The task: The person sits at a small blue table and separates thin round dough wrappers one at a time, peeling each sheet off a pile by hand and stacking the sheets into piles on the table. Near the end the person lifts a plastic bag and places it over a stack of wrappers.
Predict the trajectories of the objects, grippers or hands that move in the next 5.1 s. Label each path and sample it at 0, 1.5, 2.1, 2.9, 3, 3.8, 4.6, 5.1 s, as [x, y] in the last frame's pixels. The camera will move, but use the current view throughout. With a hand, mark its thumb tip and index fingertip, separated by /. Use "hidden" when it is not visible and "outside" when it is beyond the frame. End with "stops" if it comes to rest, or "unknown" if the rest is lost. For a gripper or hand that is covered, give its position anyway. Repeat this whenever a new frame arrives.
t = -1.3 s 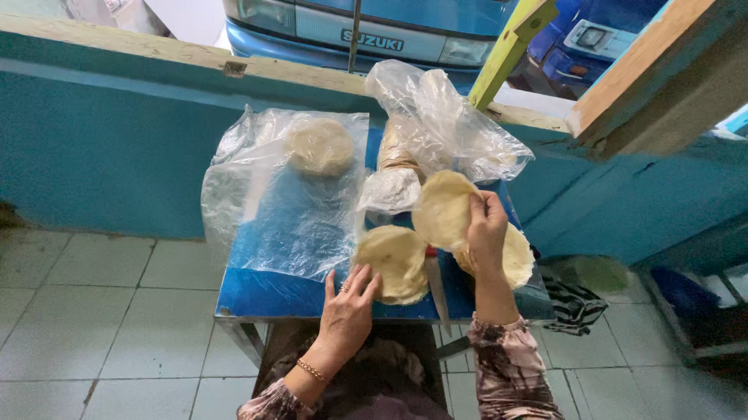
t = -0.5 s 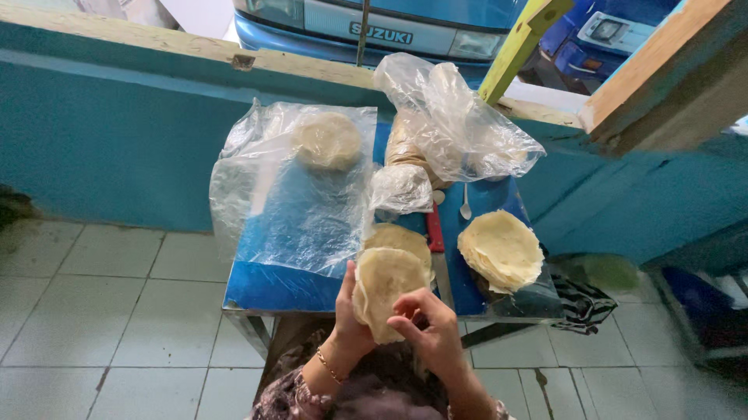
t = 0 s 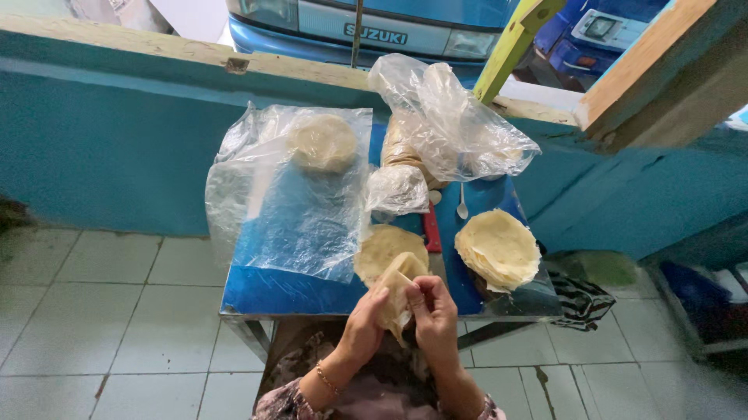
thin round dough wrapper: [395, 286] [343, 273] [322, 272] [339, 281] [342, 280] [401, 283] [395, 290] [411, 296]
thin round dough wrapper: hidden [421, 293] [465, 323] [496, 243] stops
left hand: [382, 287]/[400, 272] [300, 271]/[327, 249] [280, 267]/[306, 249] [301, 273]/[328, 259] [304, 272]/[331, 257] [366, 275]/[402, 270] [400, 312]/[388, 297] [398, 313]/[401, 306]
right hand: [413, 288]/[411, 289] [464, 290]/[456, 283] [500, 292]/[490, 286] [499, 269]/[506, 253] [506, 273]/[506, 262] [392, 331]/[403, 309] [407, 305]/[403, 302] [411, 299]/[413, 293]

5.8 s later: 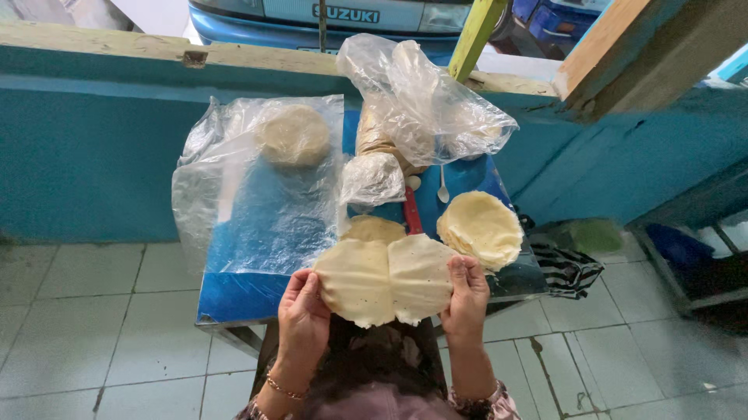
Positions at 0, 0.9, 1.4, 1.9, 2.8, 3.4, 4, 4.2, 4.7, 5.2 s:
thin round dough wrapper: [353, 281] [320, 295] [321, 295] [332, 293] [423, 308] [494, 227] [481, 233] stops
thin round dough wrapper: [421, 278] [538, 166] [480, 225] [481, 227] [481, 227] hidden hidden hidden hidden hidden
left hand: [309, 277]/[315, 274] [295, 279]/[300, 277] [301, 281]/[304, 280] [325, 282]/[327, 282] [394, 272]/[396, 275] [477, 191]/[474, 185] [487, 234]/[486, 203] [484, 239]/[485, 203] [380, 273]/[380, 270] [355, 274]/[356, 261]
right hand: [460, 261]/[454, 265] [544, 169]/[537, 170] [462, 237]/[462, 230] [464, 263]/[479, 240] [445, 286]/[430, 279] [517, 200]/[516, 201] [488, 220]/[491, 199] [489, 223]/[495, 198] [395, 282]/[396, 263] [403, 247]/[398, 243]

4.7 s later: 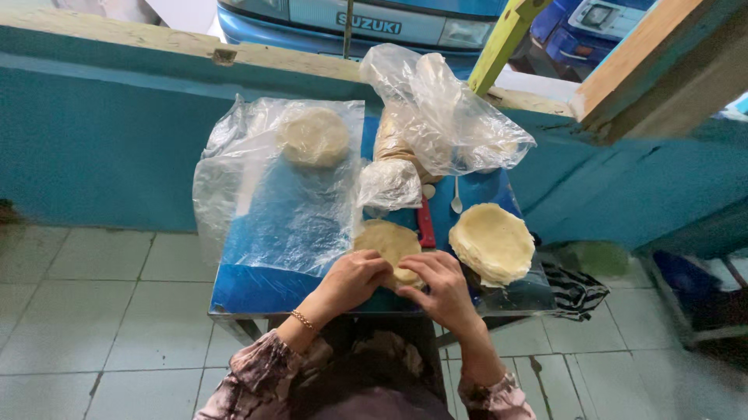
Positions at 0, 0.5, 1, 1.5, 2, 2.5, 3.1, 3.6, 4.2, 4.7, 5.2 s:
thin round dough wrapper: hidden hidden [384, 253] [377, 261] [350, 275] [416, 296] [398, 315] [430, 301] [438, 303] [500, 247] [490, 239]
pile of round dough wrappers: [388, 250] [388, 239] [402, 238] [426, 249] [398, 252] stops
left hand: [387, 278]/[388, 275] [363, 278]/[364, 265] [384, 259]/[379, 256] [367, 265]/[362, 253] [342, 254]/[344, 245] [391, 278]/[392, 272] [432, 285]/[434, 277] [413, 277]/[411, 276] [425, 305]/[426, 288] [488, 216]/[483, 214] [480, 203]/[476, 202]
right hand: [402, 288]/[405, 269] [412, 254]/[407, 250] [419, 242]/[417, 238] [452, 250]/[454, 240] [436, 237]/[429, 225] [454, 276]/[452, 278] [410, 299]/[413, 259] [444, 280]/[444, 279] [448, 277]/[446, 277] [525, 219]/[520, 222] [513, 213]/[513, 216]

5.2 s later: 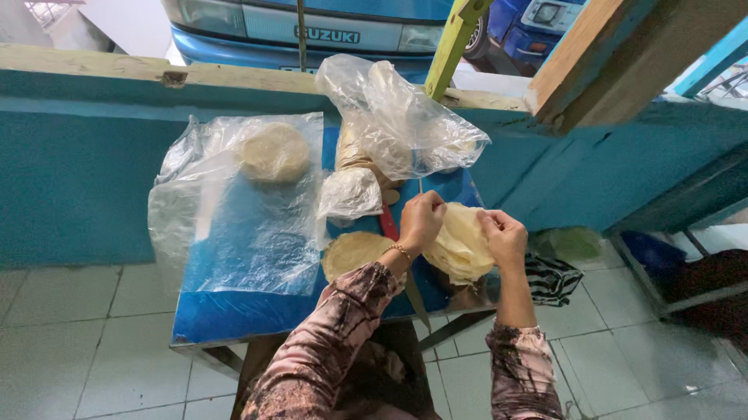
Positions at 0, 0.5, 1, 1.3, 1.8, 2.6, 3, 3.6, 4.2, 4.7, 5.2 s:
thin round dough wrapper: hidden hidden hidden hidden hidden hidden hidden hidden hidden [421, 255] [455, 235]
pile of round dough wrappers: [358, 259] [358, 259] [358, 259] [358, 259] [358, 259] [365, 270] [362, 259] [355, 275] [370, 271] [311, 260] [322, 264]
left hand: [447, 202]/[444, 202] [460, 199]/[457, 197] [461, 219]/[461, 214] [461, 248]/[459, 222] [452, 237]/[452, 217] [353, 298]/[359, 280] [350, 303]/[349, 287] [363, 294]/[353, 296] [351, 271]/[354, 271] [279, 256]/[278, 258] [296, 262]/[300, 266]
right hand: [480, 208]/[481, 212] [495, 205]/[492, 208] [476, 210]/[481, 212] [472, 209]/[481, 209] [479, 257]/[479, 249] [404, 307]/[409, 289] [377, 281]/[377, 277] [376, 289]/[369, 290] [404, 255]/[400, 257] [460, 240]/[453, 233] [470, 208]/[475, 204]

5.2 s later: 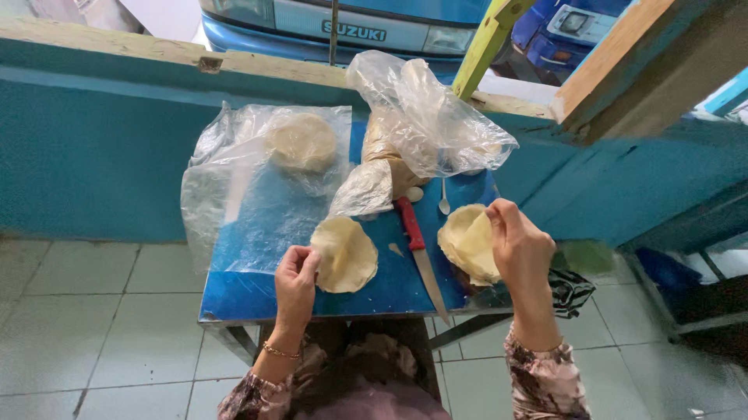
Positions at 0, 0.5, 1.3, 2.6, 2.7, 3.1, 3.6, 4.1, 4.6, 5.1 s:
thin round dough wrapper: hidden hidden hidden [316, 274] [335, 278] [381, 282] [414, 301] [492, 235] [487, 241] [476, 236]
pile of round dough wrappers: [344, 254] [345, 254] [346, 256] [396, 262] stops
left hand: [315, 252]/[318, 255] [318, 250]/[320, 255] [323, 254]/[327, 255] [307, 259]/[310, 256] [318, 257]/[321, 252] [376, 292]/[369, 268] [380, 283]/[382, 281] [480, 199]/[477, 196] [490, 216]/[496, 206] [497, 257]/[498, 219]
right hand: [493, 210]/[498, 207] [506, 209]/[517, 211] [474, 252]/[492, 228] [407, 250]/[424, 224] [386, 273]/[405, 238] [402, 274]/[399, 271] [445, 274]/[437, 273] [524, 205]/[521, 204] [510, 216]/[514, 211] [484, 236]/[488, 214]

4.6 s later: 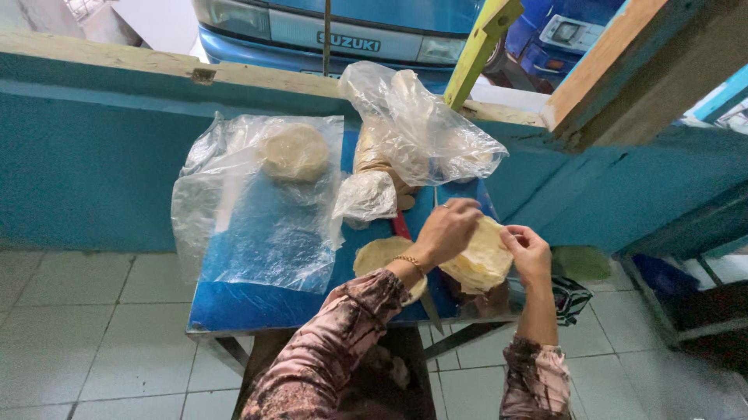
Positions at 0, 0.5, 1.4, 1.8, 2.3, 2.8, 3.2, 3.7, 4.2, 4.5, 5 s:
pile of round dough wrappers: [386, 265] [386, 265] [388, 267] [393, 317] [370, 325] [375, 320] [376, 318] [370, 336] [374, 328] [376, 322] [375, 328]
left hand: [482, 224]/[488, 213] [490, 264]/[491, 226] [393, 297]/[389, 294] [381, 305]/[377, 292] [369, 315]/[373, 311] [378, 320]/[372, 315] [368, 317]/[365, 316] [373, 318]/[370, 310] [369, 320]/[371, 317] [350, 311]/[357, 309] [372, 317]/[377, 309]
right hand: [503, 223]/[507, 218] [477, 243]/[481, 222] [408, 309]/[410, 293] [416, 279]/[409, 279] [382, 322]/[384, 313] [385, 321]/[385, 319] [405, 312]/[387, 308] [381, 325]/[387, 329] [386, 318]/[390, 307] [394, 312]/[403, 314] [383, 320]/[390, 311]

